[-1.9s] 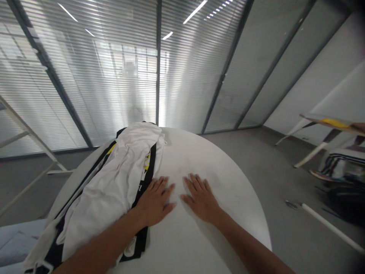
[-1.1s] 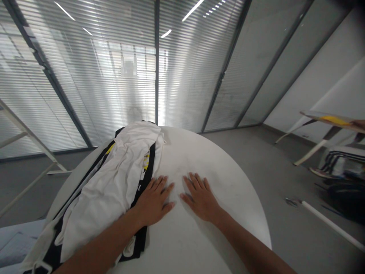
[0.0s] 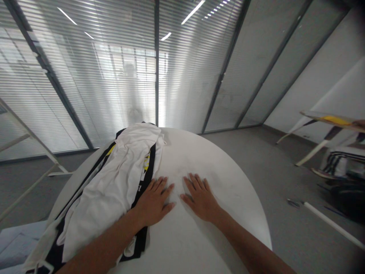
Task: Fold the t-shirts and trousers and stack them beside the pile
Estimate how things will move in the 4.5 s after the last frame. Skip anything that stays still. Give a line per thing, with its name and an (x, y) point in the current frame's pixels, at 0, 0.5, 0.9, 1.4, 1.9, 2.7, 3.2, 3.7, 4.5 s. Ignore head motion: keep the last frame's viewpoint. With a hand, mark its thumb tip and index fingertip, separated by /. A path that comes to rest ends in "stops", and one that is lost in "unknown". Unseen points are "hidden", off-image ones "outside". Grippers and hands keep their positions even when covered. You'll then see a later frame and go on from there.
white t-shirt: (111, 183) (111, 183) (111, 183) (118, 184) (113, 189) (141, 188) (168, 204) (168, 206) (161, 196)

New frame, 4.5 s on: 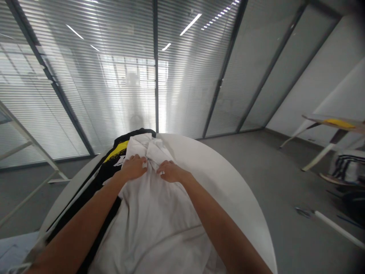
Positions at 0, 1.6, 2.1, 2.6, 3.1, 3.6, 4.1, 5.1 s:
white t-shirt: (157, 205) (165, 201) stops
left hand: (147, 167)/(146, 161) (108, 150)/(105, 147) (144, 162)/(146, 156) (144, 162)/(145, 156) (144, 163)/(146, 156) (141, 166)/(150, 159) (143, 168)/(151, 166) (148, 164)/(152, 160)

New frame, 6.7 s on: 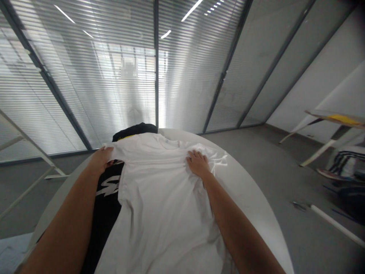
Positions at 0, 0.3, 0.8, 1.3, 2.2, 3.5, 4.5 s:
white t-shirt: (165, 200) (165, 200) (166, 200) (167, 200) (165, 193) (171, 198) (171, 198)
left hand: (115, 147)/(115, 148) (127, 137)/(129, 138) (152, 160)/(152, 153) (145, 156)/(147, 150) (143, 132)/(144, 131) (152, 161)/(153, 153) (152, 161)/(153, 154)

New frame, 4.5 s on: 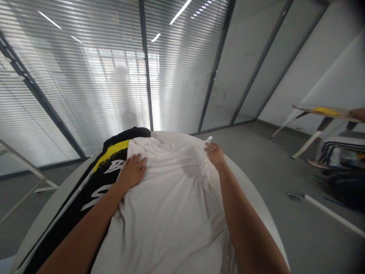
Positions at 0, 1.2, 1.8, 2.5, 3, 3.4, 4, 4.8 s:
white t-shirt: (167, 203) (165, 204) (166, 203) (166, 203) (165, 203) (153, 205) (153, 207) (150, 208)
right hand: (206, 149)/(204, 145) (194, 155)/(194, 151) (195, 158)/(194, 153) (193, 153)/(192, 154) (189, 150)/(187, 142) (155, 173)/(146, 159) (155, 179)/(157, 171) (157, 196)/(155, 196)

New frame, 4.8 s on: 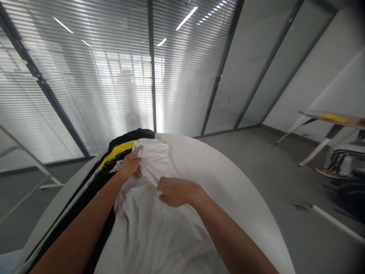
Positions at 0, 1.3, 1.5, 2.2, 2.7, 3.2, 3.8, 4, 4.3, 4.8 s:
white t-shirt: (154, 209) (153, 209) (154, 207) (156, 207) (165, 210) (163, 210) (164, 209) (165, 207) (170, 204) (170, 208)
left hand: (140, 160)/(141, 147) (134, 157)/(130, 151) (138, 159)/(131, 156) (143, 158)/(141, 149) (156, 163)/(155, 152) (153, 167)/(154, 153) (156, 169)/(159, 152) (158, 164)/(161, 147) (166, 155)/(167, 144) (164, 170)/(166, 160)
right hand: (161, 198)/(159, 197) (148, 195)/(141, 189) (162, 173)/(157, 171) (173, 172)/(163, 162) (187, 162)/(180, 162) (178, 162)/(176, 156) (181, 163)/(176, 159) (185, 160)/(180, 153) (191, 157)/(193, 148) (186, 169)/(182, 160)

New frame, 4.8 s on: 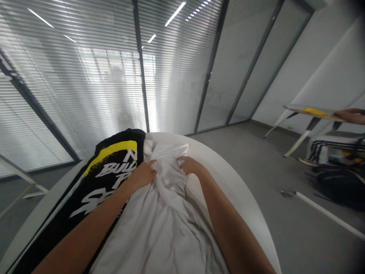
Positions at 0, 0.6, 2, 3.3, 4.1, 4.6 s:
white t-shirt: (161, 209) (163, 208) (164, 200) (168, 192) (173, 208) (171, 189)
left hand: (154, 170)/(156, 160) (159, 177)/(160, 166) (158, 186)/(167, 174) (156, 199)/(161, 190) (161, 211)/(158, 216) (156, 191)/(160, 179)
right hand: (177, 168)/(172, 159) (181, 163)/(180, 154) (175, 178)/(179, 169) (194, 181)/(186, 171) (194, 220)/(182, 184) (194, 181)/(194, 166)

